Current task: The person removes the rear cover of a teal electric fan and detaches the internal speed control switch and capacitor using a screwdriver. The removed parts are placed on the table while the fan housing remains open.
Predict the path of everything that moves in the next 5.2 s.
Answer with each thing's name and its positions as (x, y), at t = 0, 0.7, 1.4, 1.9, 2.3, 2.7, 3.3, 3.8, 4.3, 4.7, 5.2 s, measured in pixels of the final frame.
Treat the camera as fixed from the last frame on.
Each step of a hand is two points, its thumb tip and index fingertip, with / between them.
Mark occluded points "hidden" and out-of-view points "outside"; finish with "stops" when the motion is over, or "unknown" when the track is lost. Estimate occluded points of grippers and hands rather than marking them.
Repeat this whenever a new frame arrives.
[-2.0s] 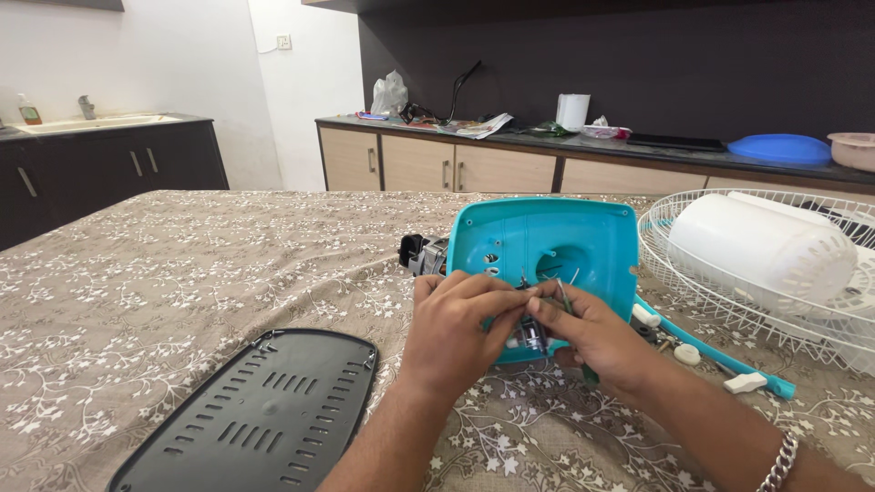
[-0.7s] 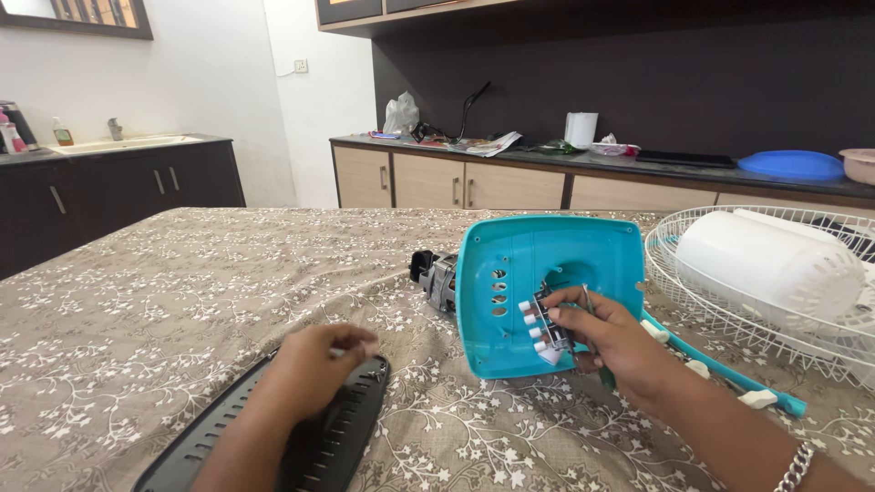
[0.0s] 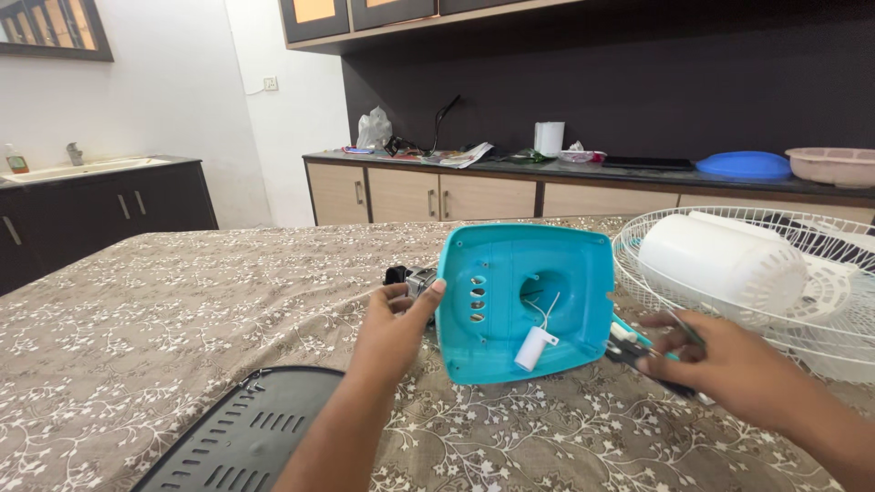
teal fan housing with motor: (525, 301) (519, 305) (487, 302) (487, 302) (487, 302) (487, 302) (501, 314) (504, 311) (494, 310) (496, 314) (500, 314)
push-button speed switch: (648, 365) (711, 411) (738, 403) stops
white cylindrical capacitor with wires: (533, 348) (533, 348) (533, 348) (498, 349) (518, 339) (554, 378) (557, 393) (560, 392) (555, 395) stops
green-handled screwdriver: (688, 332) (646, 354) (609, 374) hidden hidden hidden hidden hidden hidden hidden hidden
left hand: (437, 287)/(403, 290) (455, 337)/(436, 321) (442, 329)/(422, 304) (510, 378)/(483, 345) (528, 355)/(510, 344) (487, 322)/(491, 330) (434, 327)/(402, 266) (424, 313)/(403, 281) (405, 300)/(399, 265) (375, 262)/(356, 259) (456, 321)/(394, 256)
right hand: (639, 367)/(644, 333) (710, 434)/(690, 411) (614, 391)/(610, 330) (597, 419)/(599, 379) (548, 300)/(530, 337) (537, 319)/(516, 333) (543, 330)/(526, 345) (547, 326)/(528, 343) (536, 329)/(518, 347) (540, 326)/(525, 344) (543, 324)/(524, 333)

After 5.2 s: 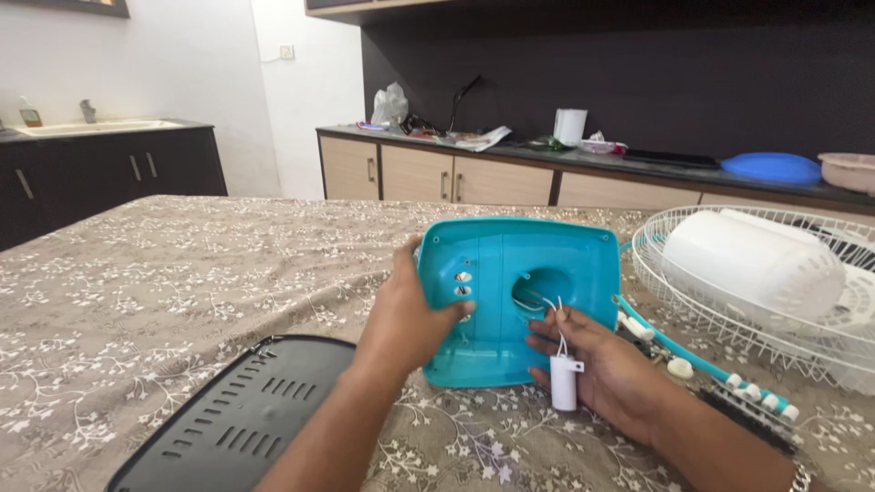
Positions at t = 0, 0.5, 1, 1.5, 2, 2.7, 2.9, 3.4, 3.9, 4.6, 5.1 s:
teal fan housing with motor: (518, 299) (486, 284) (484, 283) (481, 281) (489, 283) (496, 286) (499, 289) (487, 298) stops
white cylindrical capacitor with wires: (563, 383) (585, 372) (553, 354) (581, 410) (581, 410) (581, 410) (581, 410) (581, 410) (578, 399) (575, 390) (560, 388)
left hand: (474, 302)/(415, 232) (434, 284)/(382, 222) (357, 226)/(336, 217) (439, 288)/(450, 244) (418, 261)/(425, 221) (392, 177)/(371, 168) (452, 167)/(440, 180) (533, 319)/(534, 320) (544, 297)/(548, 283) (581, 328)/(585, 333) (561, 333)/(557, 329)
right hand: (563, 313)/(542, 320) (582, 301)/(565, 316) (529, 354)/(533, 346) (541, 265)/(567, 252) (552, 272)/(557, 255) (559, 280)/(563, 266) (564, 285)/(567, 269) (575, 299)/(587, 297) (575, 412)/(563, 381) (584, 372)/(574, 360) (612, 353)/(626, 339)

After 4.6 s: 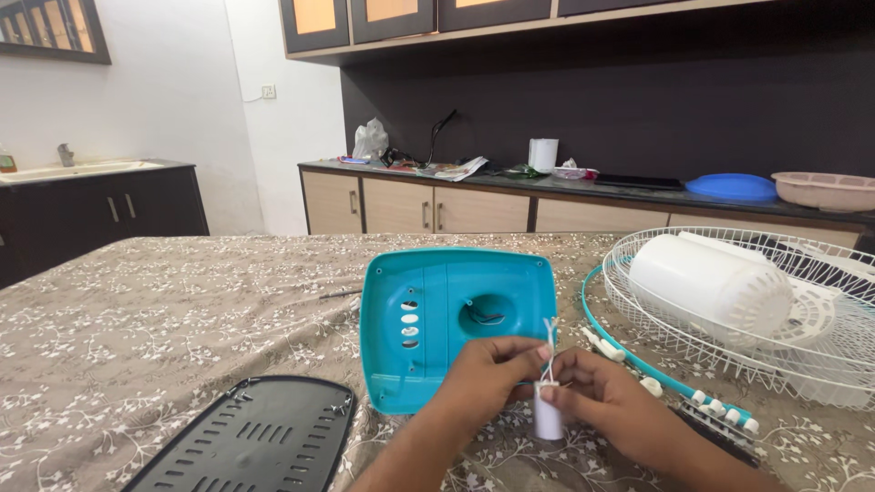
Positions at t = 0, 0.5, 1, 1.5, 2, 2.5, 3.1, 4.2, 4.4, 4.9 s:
white cylindrical capacitor with wires: (548, 411) (533, 410) (521, 453) (513, 447) (498, 450) (504, 445) (507, 446) (557, 406) (598, 409) (603, 429)
left hand: (544, 351)/(550, 355) (526, 357)/(524, 352) (535, 384)/(520, 388) (523, 382)/(509, 382) (529, 402)/(502, 383) (534, 393)/(497, 375) (537, 389)/(504, 376) (542, 361)/(499, 328) (544, 360)/(516, 357) (528, 358)/(532, 329)
right hand: (550, 394)/(542, 382) (577, 374)/(591, 358) (587, 401)/(594, 389) (587, 401)/(590, 392) (567, 400)/(573, 379) (552, 392)/(547, 384) (563, 382)/(557, 379) (582, 340)/(560, 345) (577, 350)/(565, 340) (559, 368)/(548, 366)

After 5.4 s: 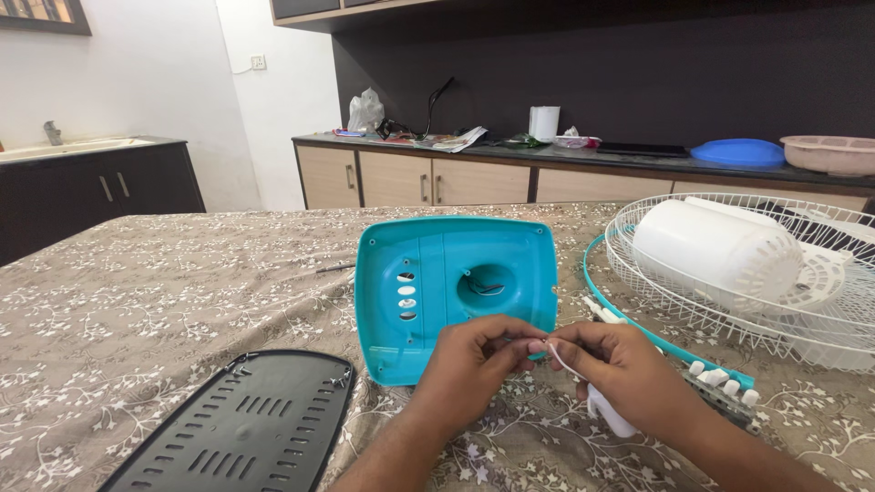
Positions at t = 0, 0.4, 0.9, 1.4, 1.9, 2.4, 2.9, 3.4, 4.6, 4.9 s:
white cylindrical capacitor with wires: (611, 411) (600, 407) (585, 410) (581, 406) (609, 409) (608, 402) (605, 385) (560, 404) (530, 388) hidden
left hand: (531, 345)/(542, 335) (533, 327)/(535, 330) (543, 338)/(539, 331) (531, 339)/(524, 308) (533, 342)/(542, 324) (524, 309)/(525, 318) (548, 342)/(550, 334) (510, 311)/(520, 316) (545, 346)/(534, 315) (534, 344)/(525, 334)
right hand: (556, 346)/(540, 356) (554, 338)/(536, 347) (567, 322)/(562, 331) (564, 325)/(552, 328) (557, 341)/(544, 354) (559, 337)/(543, 344) (575, 329)/(566, 318) (564, 342)/(561, 321) (592, 306)/(582, 303) (605, 377)/(621, 363)

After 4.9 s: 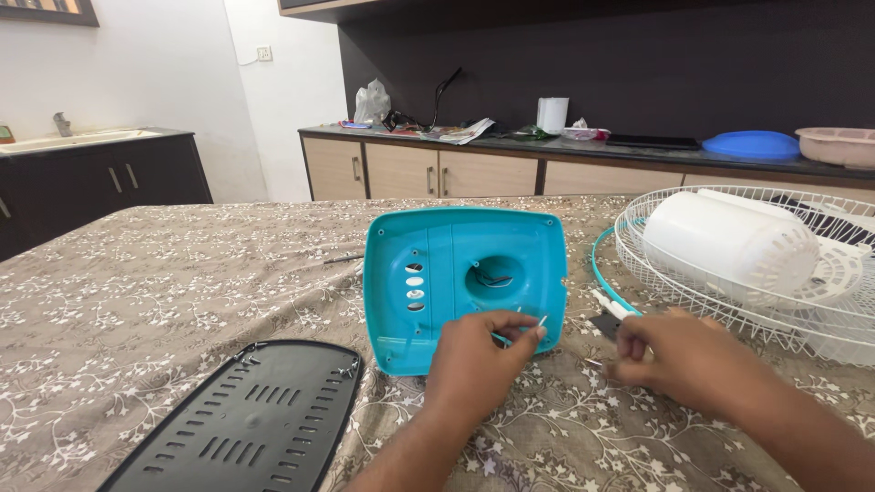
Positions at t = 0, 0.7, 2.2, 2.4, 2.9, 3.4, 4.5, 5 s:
green-handled screwdriver: (603, 366) (628, 360) (589, 312) (588, 316) (582, 321) (579, 325) (598, 310) (586, 319)
left hand: (539, 337)/(530, 326) (569, 399)/(560, 383) (557, 401)/(560, 391) (550, 393)/(558, 385) (547, 395)/(550, 386) (547, 394)/(550, 385) (553, 403)/(562, 387) (545, 394)/(554, 387)
right hand: (610, 371)/(626, 357) (608, 325)/(605, 302) (587, 315)/(573, 313) (582, 320)/(570, 319) (576, 329)/(563, 332) (577, 337)/(558, 334) (597, 313)/(583, 311) (585, 329)/(569, 333)

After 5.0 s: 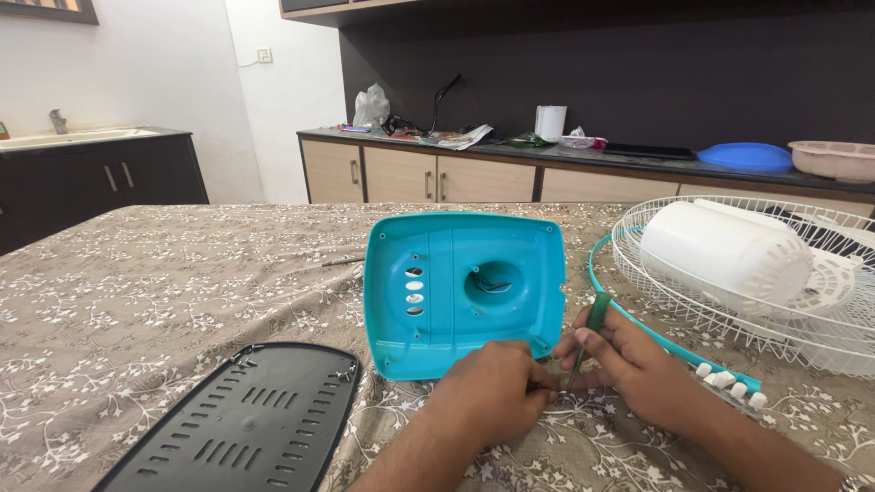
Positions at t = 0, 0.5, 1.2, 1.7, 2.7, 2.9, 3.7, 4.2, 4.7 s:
white cylindrical capacitor with wires: hidden hidden hidden hidden (595, 399) (608, 400) (579, 409) (588, 400) (583, 391)
green-handled screwdriver: (591, 325) (586, 329) (603, 312) hidden hidden hidden hidden hidden hidden
left hand: (548, 399)/(557, 392) (546, 400)/(556, 391) (571, 422)/(560, 400) (551, 358)/(545, 358) (548, 326)/(551, 325) (534, 323)/(532, 304) (498, 326)/(507, 312) (506, 337)/(513, 325) (507, 333)/(504, 336)
right hand: (589, 335)/(572, 339) (580, 344)/(565, 342) (593, 330)/(610, 298) (583, 338)/(582, 319) (559, 340)/(551, 329) (562, 324)/(549, 323) (521, 334)/(517, 350) (533, 334)/(528, 347) (520, 341)/(517, 347)

